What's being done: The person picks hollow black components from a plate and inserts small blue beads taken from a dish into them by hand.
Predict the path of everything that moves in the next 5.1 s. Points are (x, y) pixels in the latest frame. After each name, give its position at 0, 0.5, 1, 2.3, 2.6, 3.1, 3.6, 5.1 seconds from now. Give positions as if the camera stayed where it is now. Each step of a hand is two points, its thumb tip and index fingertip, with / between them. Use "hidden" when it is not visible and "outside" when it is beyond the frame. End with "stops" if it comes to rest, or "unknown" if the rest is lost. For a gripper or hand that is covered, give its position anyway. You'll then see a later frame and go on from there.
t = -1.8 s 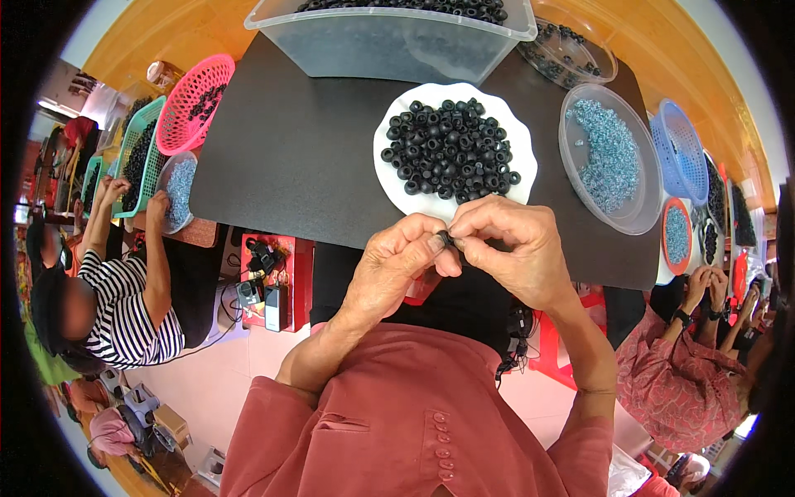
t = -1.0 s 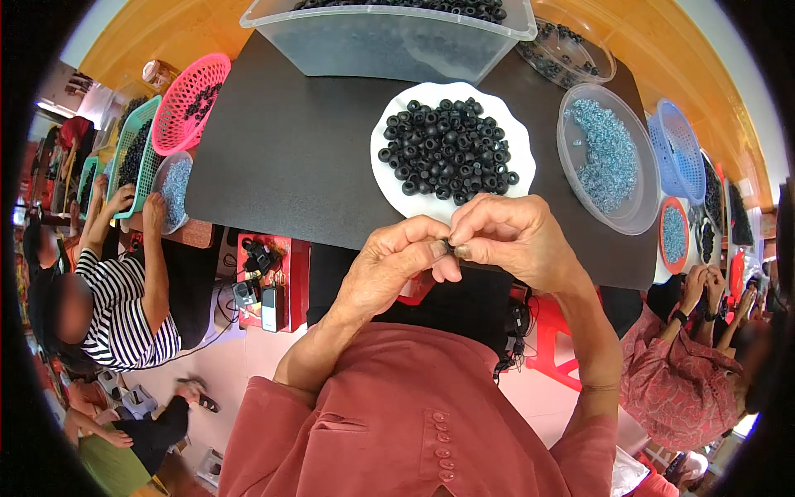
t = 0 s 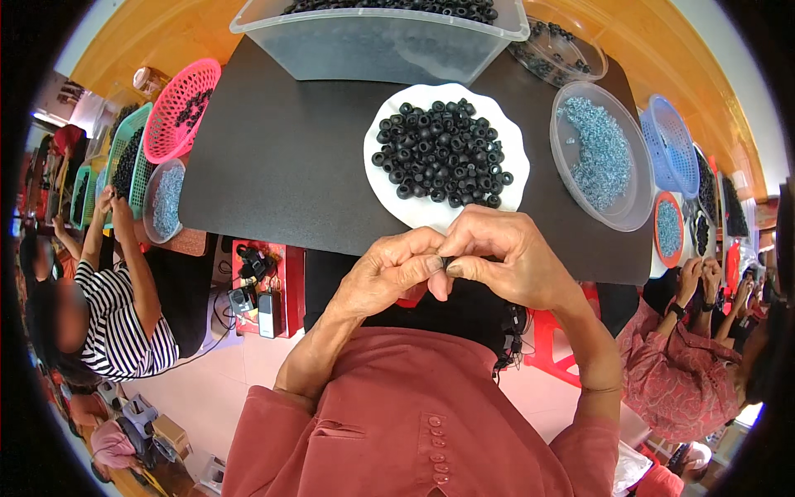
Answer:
left hand: (436, 258)/(450, 260) (437, 243)/(457, 252) (437, 248)/(456, 255) (434, 243)/(462, 246) (438, 247)/(464, 255) (444, 255)/(474, 253) (440, 245)/(467, 253) (439, 244)/(462, 254)
right hand: (452, 264)/(452, 261) (460, 250)/(454, 252) (459, 249)/(452, 248) (451, 261)/(448, 231) (454, 262)/(457, 231) (455, 265)/(454, 237) (453, 263)/(458, 234) (571, 35)/(577, 35)

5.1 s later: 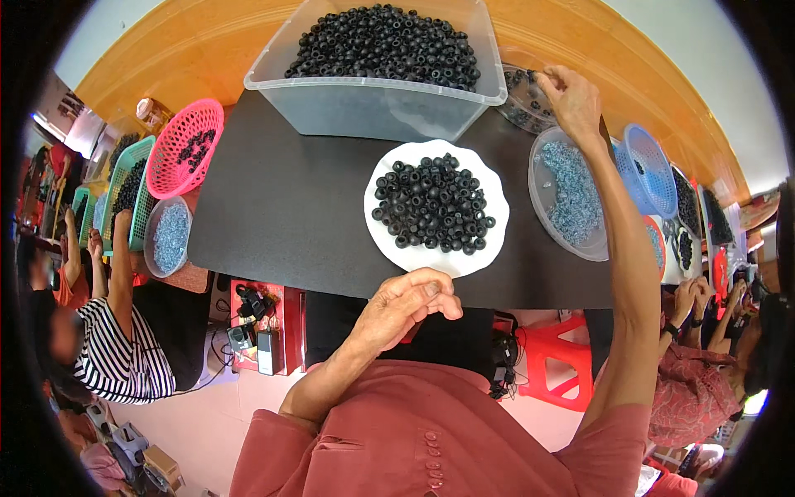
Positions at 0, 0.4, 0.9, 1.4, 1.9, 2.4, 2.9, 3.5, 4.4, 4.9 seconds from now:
hollow black bead: hidden hidden hidden hidden hidden (434, 274) (436, 282) (438, 287) (440, 295) (447, 297)
left hand: (430, 284)/(451, 292) (432, 288)/(453, 295) (433, 289)/(453, 298) (431, 287)/(451, 297) (434, 290)/(451, 296) (418, 268)/(431, 254) (422, 275)/(433, 261) (424, 287)/(432, 275) (423, 292)/(444, 282) (431, 296)/(450, 284)
right hand: (543, 82)/(549, 80) (471, 162)/(466, 156) (465, 172)/(456, 165) (490, 196)/(480, 179) (482, 206)/(479, 187) (443, 282)/(443, 265) (446, 293)/(447, 274) (445, 302)/(445, 291) (501, 212)/(503, 199) (506, 214)/(510, 200)

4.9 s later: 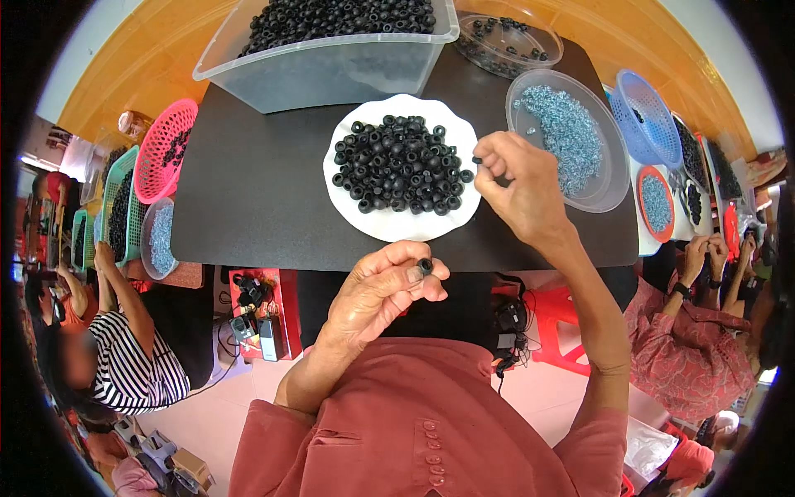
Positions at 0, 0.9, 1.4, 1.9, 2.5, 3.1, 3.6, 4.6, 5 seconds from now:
hollow black bead: (425, 266) (412, 263) (421, 265) (428, 266) (429, 270) (415, 254) (415, 254) (396, 255) (399, 256)
small black cap: (477, 160) (476, 218) (476, 218) (476, 218) (476, 218) hidden hidden hidden hidden
left hand: (407, 267)/(428, 251) (401, 266)/(417, 248) (411, 271)/(428, 258) (418, 272)/(432, 256) (419, 272)/(435, 258) (403, 258)/(422, 240) (404, 261)/(420, 250) (385, 260)/(399, 247) (390, 262)/(402, 249)
right hand: (488, 169)/(490, 154) (541, 122)/(539, 115) (542, 134)/(540, 125) (522, 137)/(520, 129) (532, 127)/(528, 117) (467, 204)/(462, 195) (429, 258)/(426, 248) (450, 188)/(439, 179) (436, 197)/(430, 188)

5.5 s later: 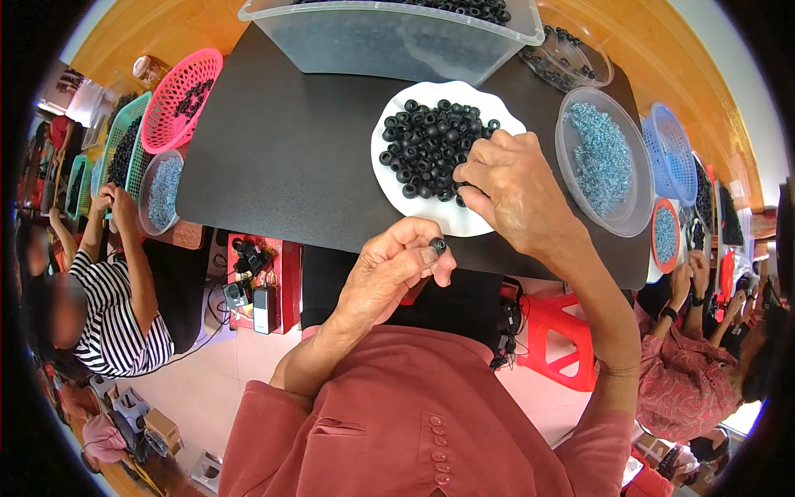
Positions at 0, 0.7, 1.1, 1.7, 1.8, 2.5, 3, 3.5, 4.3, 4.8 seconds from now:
hollow black bead: (437, 246) (437, 245) (438, 244) (441, 247) (441, 249) (441, 248) (446, 263) (445, 249) hidden hidden
left hand: (429, 251)/(442, 239) (428, 251)/(441, 240) (429, 249)/(443, 241) (431, 249)/(441, 238) (433, 249)/(443, 238) (427, 245)/(447, 240) (441, 259)/(456, 257) (431, 241)/(453, 248) (433, 245)/(460, 247) (440, 245)/(466, 243)
right hand: (475, 197)/(467, 183) (484, 183)/(478, 173) (466, 240)/(453, 232) (463, 248)/(456, 240) (464, 247)/(457, 242) (455, 255)/(442, 245) (452, 265)/(449, 259) (451, 257)/(445, 243) (527, 139)/(525, 137) (551, 72)/(547, 76)

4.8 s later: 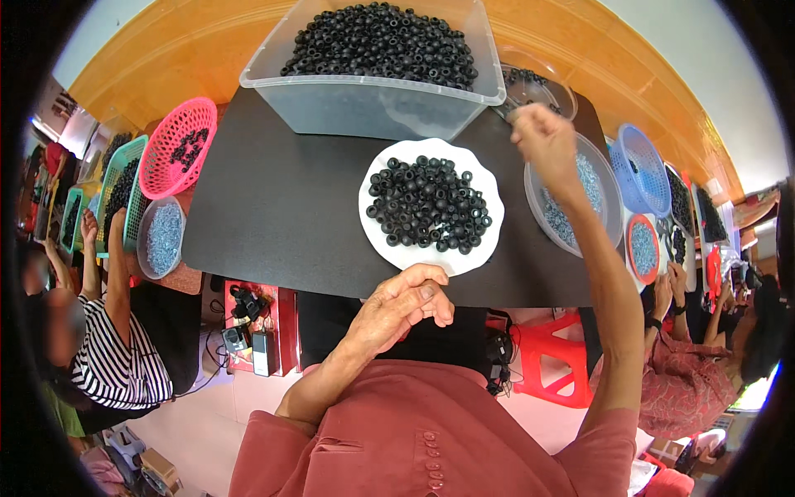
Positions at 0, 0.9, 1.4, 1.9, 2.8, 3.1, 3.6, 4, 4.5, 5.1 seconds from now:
hollow black bead: hidden (440, 238) (436, 268) (443, 271) (435, 279) (430, 278) stops
left hand: (425, 284)/(448, 281) (411, 274)/(432, 274) (416, 262)/(437, 271) (427, 271)/(448, 283) (426, 281)/(441, 279) (421, 277)/(437, 276) stops
right hand: (516, 118)/(512, 122) (444, 249)/(443, 231) (442, 281)/(436, 262) (449, 284)/(443, 262) (548, 186)/(545, 177) (551, 183)/(548, 178) (547, 186)/(547, 181) (545, 201)/(546, 198) (557, 180)/(555, 176) (544, 179)/(548, 179)

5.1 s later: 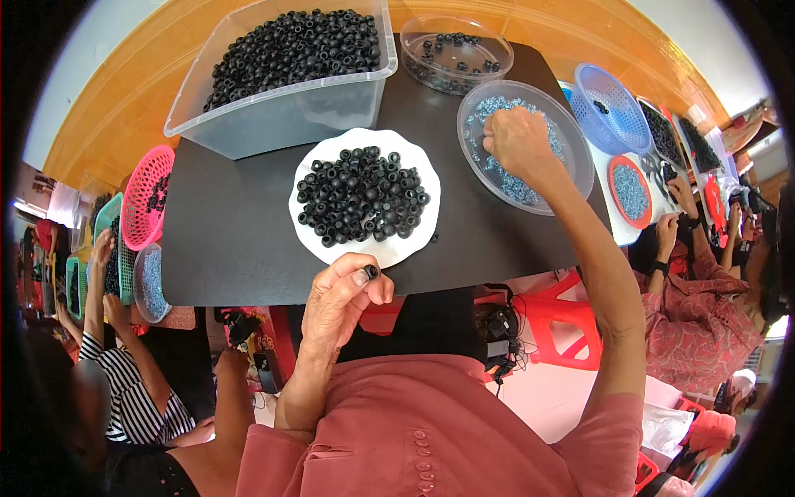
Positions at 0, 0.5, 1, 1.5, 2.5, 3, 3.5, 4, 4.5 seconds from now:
hollow black bead: (370, 271) (371, 272) (381, 268) (380, 273) (369, 282) (370, 285) (369, 284) (362, 282) (354, 275)
left hand: (358, 271)/(377, 268) (360, 272)/(379, 266) (368, 270)/(388, 260) (368, 275)/(391, 268) (359, 284)/(378, 278) (360, 285)/(378, 282) (357, 285)/(378, 280) (349, 283)/(373, 274) (338, 277)/(364, 271)
right hand: (493, 140)/(499, 139) (494, 134)/(494, 127) (399, 265)/(389, 257) (397, 272)/(388, 269) (365, 212)/(360, 201) (372, 210)/(369, 200) (372, 210)/(366, 204) (371, 257)/(361, 253) (372, 242)/(365, 237)

